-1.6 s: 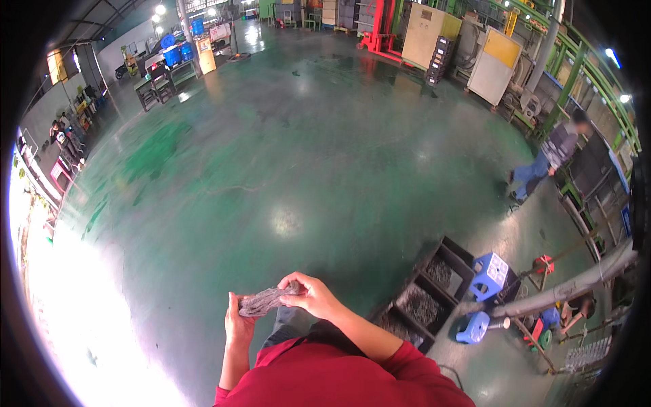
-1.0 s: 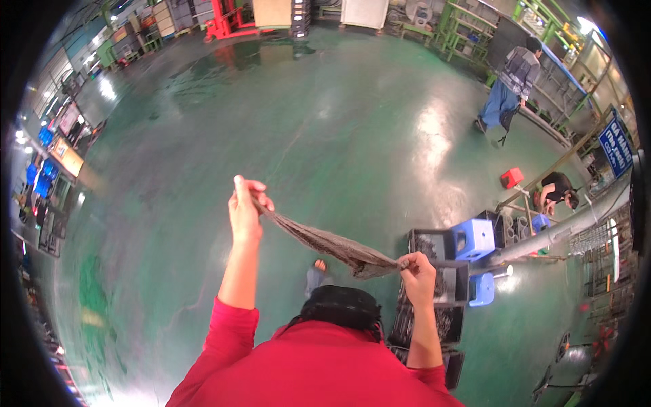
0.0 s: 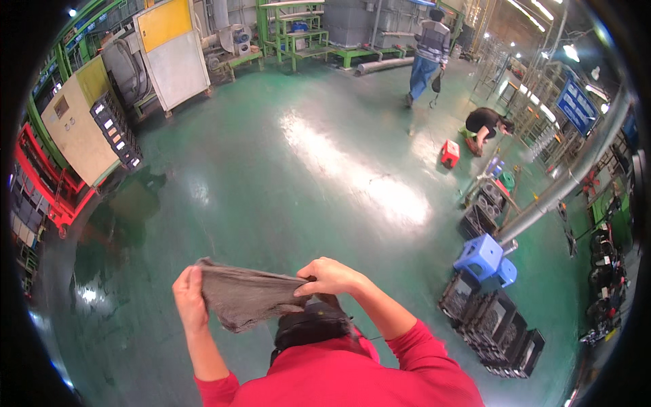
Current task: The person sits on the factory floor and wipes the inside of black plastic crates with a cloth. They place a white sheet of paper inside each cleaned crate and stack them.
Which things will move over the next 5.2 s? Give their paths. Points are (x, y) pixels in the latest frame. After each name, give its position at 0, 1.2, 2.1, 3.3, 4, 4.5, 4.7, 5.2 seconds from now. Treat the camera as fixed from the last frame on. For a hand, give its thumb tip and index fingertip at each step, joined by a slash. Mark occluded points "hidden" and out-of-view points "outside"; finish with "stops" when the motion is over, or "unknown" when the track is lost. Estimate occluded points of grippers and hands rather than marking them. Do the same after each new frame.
gray cloth rag: (247, 294) (169, 86) (132, 89) (121, 116) (118, 112) (124, 103) (135, 101) (159, 133)
clear plastic bag: hidden hidden (103, 96) (103, 96) (103, 100) (111, 85) (122, 86) (143, 120)
black plastic crate: (103, 108) (103, 108) (103, 108) (105, 120) (102, 114) (111, 93) (122, 96) (144, 127)
black plastic crate: (110, 121) (110, 121) (110, 121) (121, 116) (115, 114) (121, 100) (131, 104) hidden
white paper sheet: hidden hidden hidden (106, 120) (102, 116) (117, 100) (124, 93) (146, 130)
left hand: (188, 267)/(198, 274) (157, 87)/(158, 88) (127, 90)/(128, 91) (115, 120)/(116, 122) (109, 115)/(110, 119) (117, 102)/(118, 104) (126, 100)/(130, 106) (149, 135)/(151, 137)
right hand: (299, 294)/(304, 286) (178, 83)/(183, 85) (163, 68)/(164, 69) (114, 115)/(115, 119) (110, 110)/(110, 114) (119, 87)/(118, 91) (130, 87)/(130, 91) (152, 120)/(152, 123)

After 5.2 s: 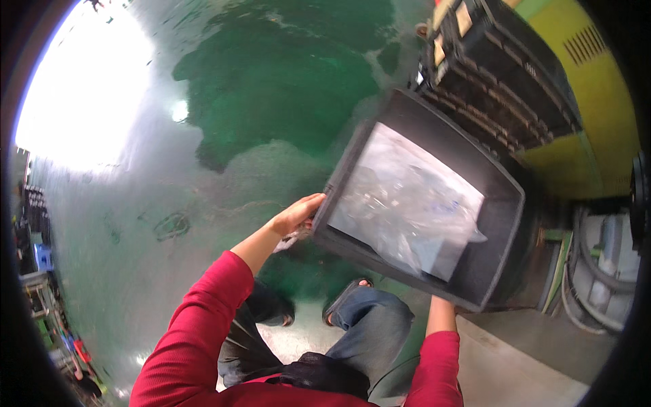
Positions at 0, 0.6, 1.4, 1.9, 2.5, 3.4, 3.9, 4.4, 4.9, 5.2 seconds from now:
gray cloth rag: (291, 238) (282, 228) (288, 216) (287, 206) (255, 164) (313, 203) (292, 242) (273, 260) (272, 258) (252, 277)
clear plastic bag: (412, 209) (401, 208) (453, 184) (323, 167) (300, 145) (342, 157) (323, 175) stops
black plastic crate: (419, 203) (409, 202) (419, 213) (419, 213) (419, 213) (462, 210) (327, 156) (263, 180) stops
black plastic crate: hidden hidden (377, 224) (377, 224) (377, 224) (377, 224) (377, 224) (377, 224) (423, 226) (423, 237)
white paper sheet: (407, 203) (401, 204) (405, 220) (405, 220) (405, 220) (456, 213) (327, 161) (269, 189) (262, 192) (262, 192)
left hand: (323, 194)/(333, 200) (332, 191)/(331, 196) (300, 181)/(291, 193) (307, 184)/(299, 176) (265, 162)/(255, 160) (318, 166)/(312, 159) (293, 253)/(293, 241) (276, 265)/(272, 254) (299, 288)/(299, 280) (287, 300)/(283, 294)
right hand: (456, 250)/(446, 244) (435, 239)/(427, 235) (468, 187)/(462, 192) (356, 159)/(346, 167) (377, 131)/(373, 133) (508, 252)/(511, 251) (407, 173)/(420, 171) (297, 179)/(316, 173) (387, 216)/(389, 215) (291, 196)/(284, 189)

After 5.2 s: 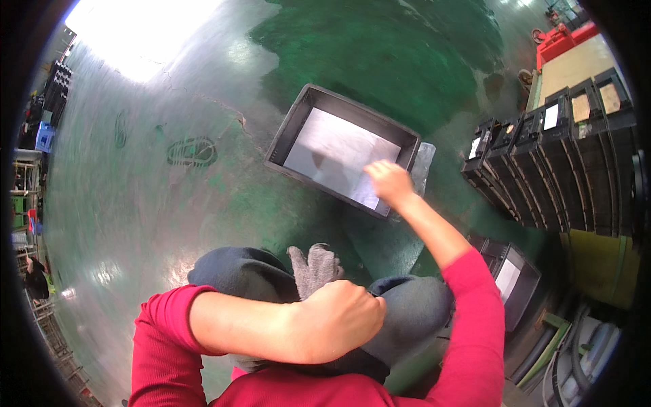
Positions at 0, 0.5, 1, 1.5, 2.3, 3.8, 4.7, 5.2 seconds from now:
gray cloth rag: (315, 270) (283, 255) (359, 250) (355, 257) (344, 262) (329, 173) (460, 183) (405, 208)
black plastic crate: (344, 151) (344, 151) (344, 151) (344, 151) (351, 150) (449, 203) (411, 215) (409, 228)
white paper sheet: (341, 157) (346, 146) (545, 256) (503, 287) stops
left hand: (358, 322)/(358, 313) (338, 313)/(332, 305) (361, 318)/(368, 310) (362, 316)/(370, 307) (367, 321)/(372, 307) (269, 38)/(271, 53) (487, 111)/(475, 104) (362, 203)/(350, 172)
right hand: (373, 179)/(369, 167) (365, 157)/(361, 151) (535, 298)/(541, 282) (422, 232)/(425, 218) (370, 223)/(371, 206) (482, 256)/(473, 249) (455, 212)/(464, 185) (372, 204)/(396, 197)

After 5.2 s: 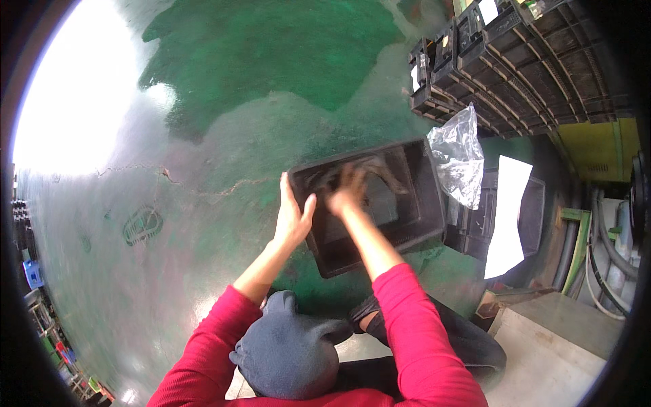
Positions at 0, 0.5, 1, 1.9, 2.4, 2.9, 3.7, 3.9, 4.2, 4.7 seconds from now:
gray cloth rag: (364, 175) (382, 165) (364, 172) (332, 202) (311, 175) (349, 225) (364, 206) (330, 209) (390, 210) (344, 207)
black plastic crate: (368, 207) (363, 185) (357, 182) (356, 185) (356, 185) (358, 187) (359, 188) (359, 190) (361, 190) (368, 193)
left hand: (310, 197)/(281, 172) (295, 180)/(280, 156) (292, 180)/(278, 155) (295, 178)/(279, 152) (293, 169)/(281, 153) (296, 167)/(284, 152) (299, 174)/(285, 151) (299, 173)/(286, 150) (300, 173)/(287, 149) (292, 179)/(292, 171)
right hand: (327, 187)/(349, 168) (360, 168)/(372, 162) (386, 159)/(393, 155) (332, 227)/(334, 229) (316, 178)/(317, 176) (357, 221)/(353, 219) (355, 234)/(357, 234) (331, 241)/(333, 238) (400, 220)/(401, 219) (329, 219)/(328, 203)

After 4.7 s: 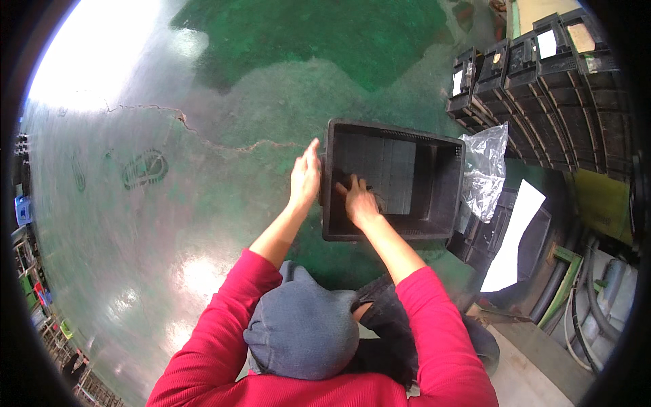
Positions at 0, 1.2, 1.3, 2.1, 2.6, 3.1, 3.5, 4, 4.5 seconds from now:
gray cloth rag: (358, 190) (339, 131) (354, 138) (435, 198) (429, 197) (330, 208) (424, 177) (413, 191) (410, 218)
left hand: (314, 151)/(314, 143) (327, 148)/(325, 138) (327, 153)/(321, 141) (318, 151)/(317, 140) (319, 148)/(314, 140) (325, 148)/(321, 141) (329, 148)/(318, 140) (320, 151)/(316, 145) (325, 148)/(319, 145)
right hand: (341, 199)/(343, 183) (338, 95)/(347, 97) (365, 102)/(373, 103) (460, 186)/(466, 181) (440, 210)/(448, 206) (318, 220)/(329, 221) (409, 181)/(431, 166) (422, 165)/(432, 152) (406, 221)/(415, 217)

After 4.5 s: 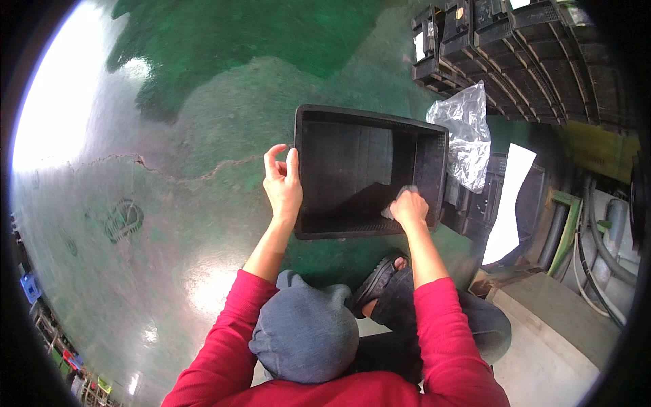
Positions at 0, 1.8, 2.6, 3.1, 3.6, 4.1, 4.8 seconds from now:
gray cloth rag: (401, 200) (239, 229) outside outside outside outside outside
white paper sheet: (508, 205) (552, 231) (374, 187) (358, 176) (357, 174) (354, 174) (389, 145)
left hand: (292, 152)/(286, 150) (235, 152)/(254, 145) outside/(364, 402) outside/(307, 400) outside outside/(299, 391) (352, 403)/(341, 380)
right hand: (397, 205)/(406, 198) (574, 229)/(573, 227) (378, 137)/(375, 128) (349, 185)/(359, 145) (370, 151)/(369, 136) (374, 139)/(374, 141) (399, 214)/(399, 201)

